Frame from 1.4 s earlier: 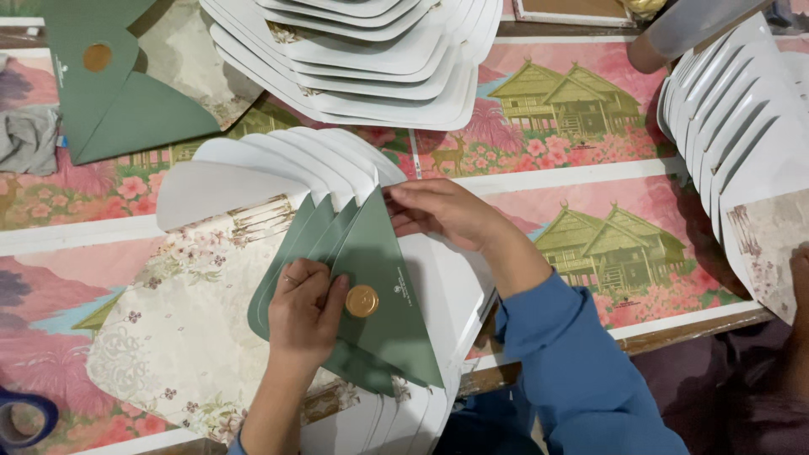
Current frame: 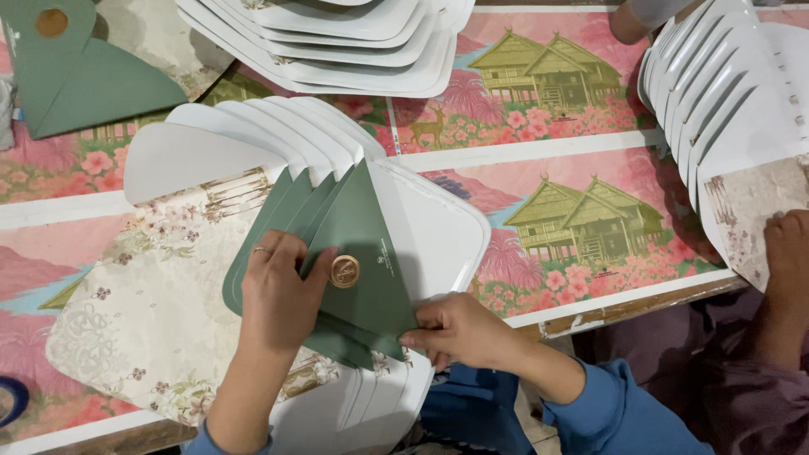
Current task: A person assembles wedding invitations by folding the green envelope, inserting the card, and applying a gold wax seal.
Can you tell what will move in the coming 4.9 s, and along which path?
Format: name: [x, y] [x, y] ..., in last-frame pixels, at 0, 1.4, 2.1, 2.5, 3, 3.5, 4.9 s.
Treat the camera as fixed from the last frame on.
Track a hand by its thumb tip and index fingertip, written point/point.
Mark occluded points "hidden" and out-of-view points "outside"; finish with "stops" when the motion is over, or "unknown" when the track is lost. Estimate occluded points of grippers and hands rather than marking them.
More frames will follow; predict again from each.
bunch of green floral-lined envelopes: [240, 272] [217, 264] [211, 274] [210, 276] [211, 278] [301, 274] [23, 199]
green floral-lined envelope: [436, 246] [371, 241] [360, 261] [356, 262] [361, 264] [378, 250] hidden
green floral-lined envelope: hidden hidden hidden hidden [436, 236] [436, 236] [314, 272]
left hand: [327, 257]/[302, 269] [355, 297]/[376, 275] [331, 256]/[315, 286] [329, 254]/[317, 284] [292, 271]/[276, 290] [404, 300]/[379, 278] [390, 302]/[401, 278]
right hand: [413, 337]/[426, 346] [375, 250]/[383, 199] [375, 212]/[376, 217] [393, 285]/[396, 291] [411, 343]/[421, 350] [429, 329]/[405, 316] [476, 209]/[458, 198]

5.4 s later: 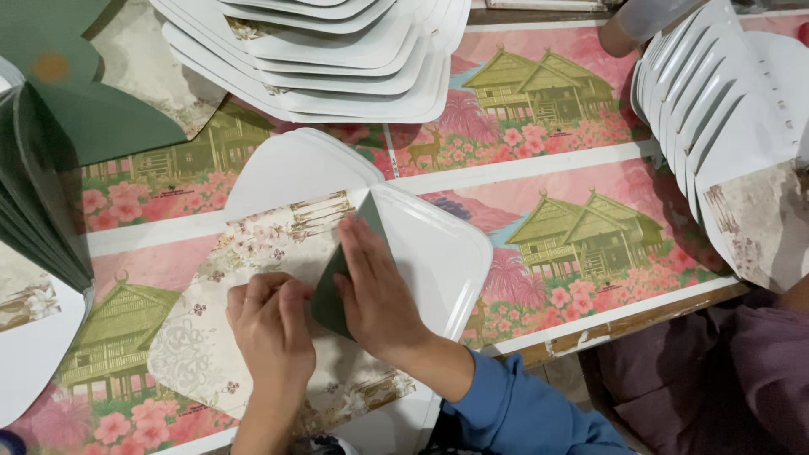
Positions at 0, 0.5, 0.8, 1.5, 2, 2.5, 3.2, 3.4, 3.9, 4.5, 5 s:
green floral-lined envelope: [310, 303] [315, 305] [315, 300] [313, 297] [314, 299] [276, 307] [268, 310] [276, 312] [274, 312] [274, 305] [251, 314]
green floral-lined envelope: [436, 265] [436, 265] [436, 265] [436, 265] [438, 269] [410, 286] [366, 280] [364, 292] [362, 295] [365, 289] [340, 277]
green floral-lined envelope: hidden hidden hidden hidden hidden hidden [443, 314] [443, 314] [443, 314] [443, 314] [417, 278]
left hand: [312, 298]/[322, 300] [330, 288]/[314, 320] [329, 286]/[315, 319] [331, 282]/[316, 318] [371, 320]/[398, 297] [410, 336]/[422, 300] [327, 283]/[320, 294] [334, 284]/[321, 309] [326, 285]/[316, 313] [326, 282]/[311, 314] [379, 326]/[391, 326]
right hand: [350, 287]/[344, 236] [363, 219]/[390, 224] [378, 256]/[413, 253] [406, 358]/[424, 365] [466, 270]/[473, 240] [473, 244]/[477, 241] [353, 281]/[345, 235] [393, 207]/[385, 211] [384, 281]/[397, 289] [411, 371]/[436, 375] [445, 264]/[467, 223]

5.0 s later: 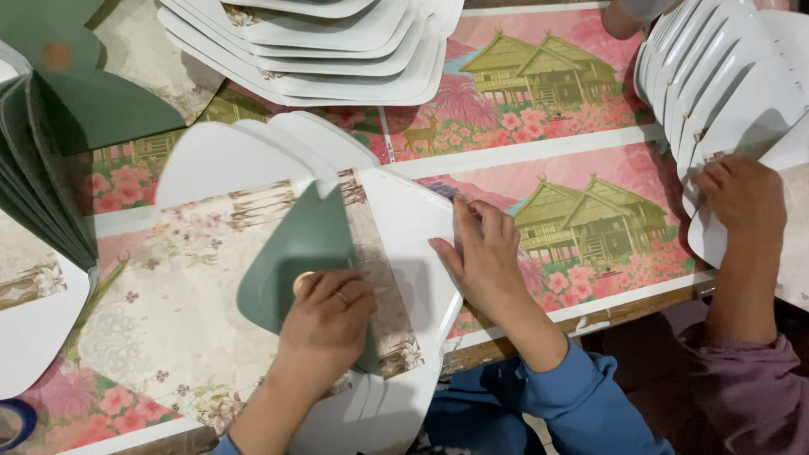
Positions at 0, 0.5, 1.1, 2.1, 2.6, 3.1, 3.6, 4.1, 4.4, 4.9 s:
green floral-lined envelope: [240, 297] [241, 288] [242, 297] [244, 298] [247, 292] [245, 296] [214, 287] [212, 291] [209, 295] [202, 295]
green floral-lined envelope: [322, 259] [315, 254] [321, 246] [318, 242] [321, 244] [308, 270] [269, 259] [274, 252] [277, 244] [267, 253]
green floral-lined envelope: [398, 259] [393, 255] [365, 255] [363, 264] [368, 266] [365, 274] [323, 260] [325, 230] [312, 228] [306, 226]
green floral-lined envelope: hidden hidden [428, 232] [428, 232] [428, 232] [427, 255] [397, 252] [367, 245] [358, 268] [353, 267]
left hand: [367, 311]/[379, 311] [405, 312]/[419, 282] [331, 274]/[332, 287] [342, 262]/[328, 295] [341, 262]/[327, 295] [414, 329]/[429, 318] [405, 313]/[423, 285] [339, 273]/[337, 284] [337, 268]/[320, 305] [340, 266]/[327, 293]
right hand: [437, 252]/[458, 210] [476, 223]/[469, 208] [360, 263]/[354, 217] [401, 294]/[402, 301] [423, 354]/[438, 362] [453, 242]/[465, 213] [484, 208]/[472, 193] [368, 259]/[367, 212] [408, 188]/[393, 190] [397, 261]/[396, 265]

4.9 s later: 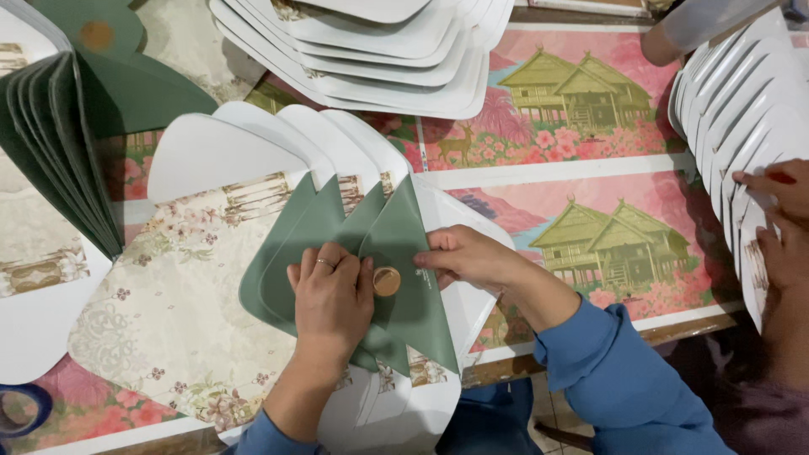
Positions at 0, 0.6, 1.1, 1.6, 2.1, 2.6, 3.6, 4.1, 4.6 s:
green floral-lined envelope: [230, 291] [236, 288] [218, 296] [219, 300] [208, 301] [212, 305] [215, 294] [131, 272] hidden
green floral-lined envelope: [297, 253] [304, 255] [270, 267] [269, 274] [273, 262] [273, 262] [264, 277] hidden hidden
green floral-lined envelope: [354, 234] [358, 237] [306, 261] [303, 264] [313, 241] [315, 239] [313, 282] hidden hidden
green floral-lined envelope: [396, 278] [412, 285] [371, 286] [373, 283] [366, 239] [360, 231] [386, 288] hidden hidden
green floral-lined envelope: [468, 303] [468, 303] [466, 294] [484, 289] [427, 282] [408, 278] [440, 292] hidden hidden
left hand: [368, 271]/[353, 298] [373, 270]/[349, 296] [417, 318]/[411, 329] [430, 322]/[441, 301] [375, 272]/[351, 295] [371, 269]/[353, 296] [270, 339]/[286, 305] [330, 412]/[294, 378] unknown
right hand: [421, 269]/[419, 273] [443, 366]/[465, 372] [483, 251]/[496, 223] [484, 226]/[463, 192] [427, 216]/[408, 202] [415, 271]/[415, 273] [483, 348]/[464, 323] [488, 350]/[467, 340] [494, 329]/[476, 315]

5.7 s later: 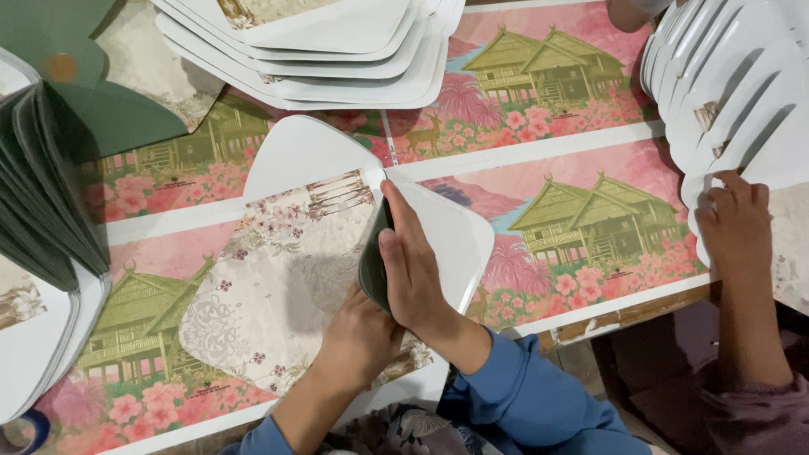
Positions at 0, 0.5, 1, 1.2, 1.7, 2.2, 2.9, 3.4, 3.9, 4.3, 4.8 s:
green floral-lined envelope: [329, 284] [323, 284] [324, 285] [329, 287] [322, 284] [318, 299] [281, 294] [289, 294] [282, 286] [277, 293] [276, 293]
green floral-lined envelope: [455, 246] [455, 246] [455, 246] [455, 246] [455, 246] [447, 272] [389, 265] [390, 265] [369, 264] [363, 272] [363, 271]
left hand: [401, 322]/[404, 312] [344, 263]/[336, 283] [345, 265]/[332, 296] [348, 263]/[335, 294] [347, 260]/[333, 292] [396, 303]/[415, 301] [406, 309]/[415, 289] [352, 268]/[333, 295] stops
right hand: [392, 243]/[391, 195] [400, 181]/[389, 187] [392, 251]/[390, 260] [411, 292]/[424, 294] [425, 353]/[449, 350] [456, 244]/[471, 213] [441, 215]/[429, 181] [396, 205]/[384, 196] [399, 262]/[387, 265] [411, 308]/[444, 302] [453, 337]/[458, 342]

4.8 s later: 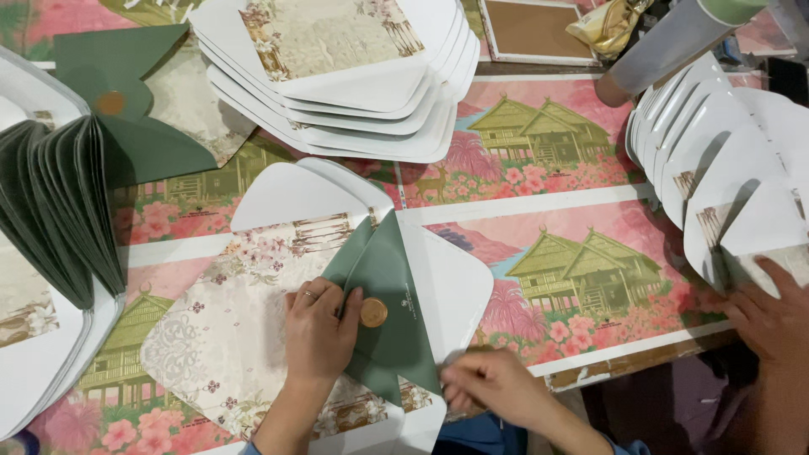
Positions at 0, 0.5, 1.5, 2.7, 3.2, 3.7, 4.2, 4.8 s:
green floral-lined envelope: [293, 322] [297, 329] [279, 335] [263, 319] [267, 323] [248, 331] [243, 321] [241, 331]
green floral-lined envelope: [383, 307] [370, 305] [354, 298] [340, 264] [348, 261] [301, 301] [301, 290] [308, 274]
green floral-lined envelope: [453, 284] [439, 293] [395, 304] [384, 296] [380, 302] [343, 306] [340, 301] [345, 267]
green floral-lined envelope: hidden hidden [457, 281] [457, 281] [457, 281] [427, 307] [416, 300] [387, 309]
left hand: [358, 300]/[342, 325] [408, 347]/[418, 348] [398, 342]/[402, 332] [354, 294]/[343, 310] [357, 298]/[333, 305] [408, 349]/[414, 342] [411, 347]/[423, 327] [361, 299]/[344, 332]
right hand: [453, 378]/[458, 385] [465, 285]/[477, 262] [403, 280]/[409, 238] [423, 329]/[417, 330] [434, 357]/[434, 362] [459, 286]/[471, 262] [453, 259]/[439, 227] [408, 227]/[401, 225]

